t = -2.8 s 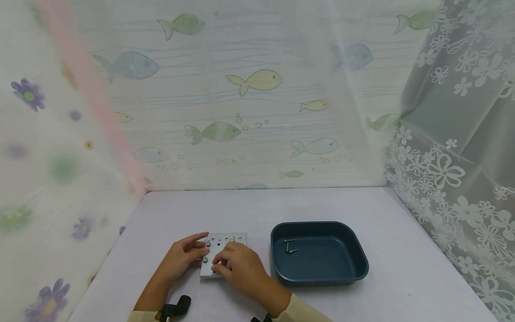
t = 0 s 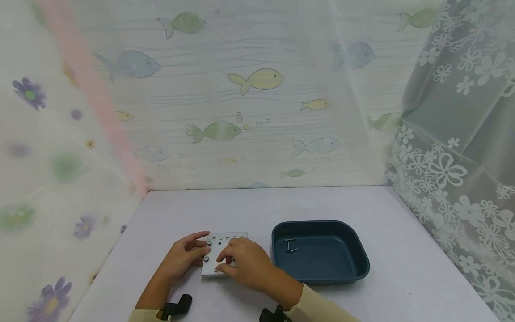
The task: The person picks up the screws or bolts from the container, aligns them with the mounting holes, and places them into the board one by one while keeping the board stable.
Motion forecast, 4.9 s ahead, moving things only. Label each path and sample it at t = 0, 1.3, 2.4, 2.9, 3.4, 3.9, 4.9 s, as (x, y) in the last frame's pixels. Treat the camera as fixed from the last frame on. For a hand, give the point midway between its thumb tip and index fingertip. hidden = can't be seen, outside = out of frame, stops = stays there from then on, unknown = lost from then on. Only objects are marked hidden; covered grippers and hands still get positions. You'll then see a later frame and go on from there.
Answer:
right hand: (215, 266) (258, 243) (284, 236) (284, 242) (286, 245) (288, 248) (286, 230)

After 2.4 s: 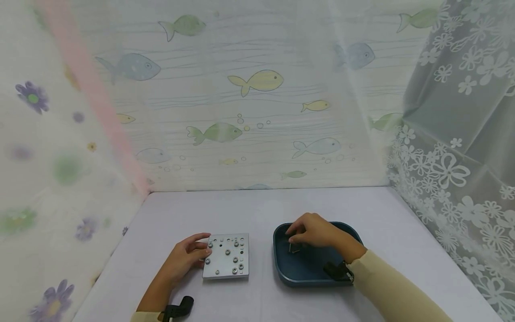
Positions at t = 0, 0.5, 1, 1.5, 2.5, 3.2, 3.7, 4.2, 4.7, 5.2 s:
small silver screw: hidden hidden hidden (295, 244) (290, 232) (274, 226) (262, 233) (251, 240) (242, 249) (241, 250)
right hand: (285, 237) (286, 243) (287, 247) (290, 249) (288, 231) (272, 222) (260, 229) (249, 237) (239, 245) (237, 247)

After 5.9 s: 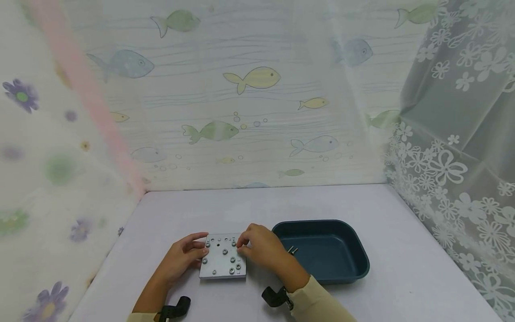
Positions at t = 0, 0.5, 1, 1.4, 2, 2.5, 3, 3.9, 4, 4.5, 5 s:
right hand: (236, 250) (236, 251) (236, 252) (236, 252) (237, 247) (247, 238) (259, 240) (288, 248) (289, 248) (289, 253) (289, 254)

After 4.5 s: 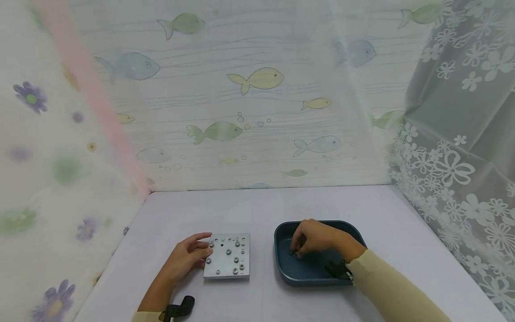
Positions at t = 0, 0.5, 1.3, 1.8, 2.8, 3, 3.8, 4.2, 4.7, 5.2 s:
small silver screw: (292, 251) (293, 253) (294, 253) (294, 249) (276, 232) (272, 231) (231, 228) (223, 237) (221, 240) (221, 241)
right hand: (292, 254) (293, 255) (293, 253) (292, 246) (273, 231) (270, 229) (229, 226) (220, 234) (219, 237) (217, 239)

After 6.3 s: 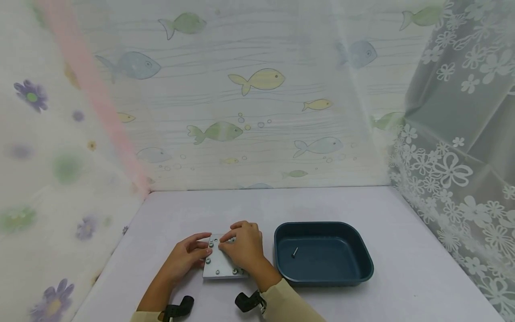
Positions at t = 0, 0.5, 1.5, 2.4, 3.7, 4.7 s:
small silver screw: (295, 251) (295, 251) (295, 251) (295, 251) (290, 249) (253, 234)
right hand: (218, 241) (218, 243) (227, 235) (278, 248) (287, 250) (251, 235)

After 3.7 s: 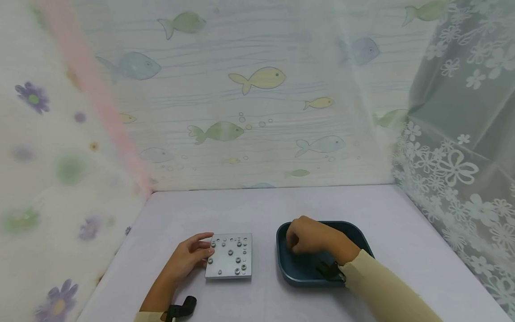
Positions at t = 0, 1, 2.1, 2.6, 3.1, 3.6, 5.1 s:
small silver screw: (293, 249) (255, 234) (244, 242) stops
right hand: (289, 250) (253, 235) (240, 241) (242, 240) (242, 240) (240, 241) (242, 234)

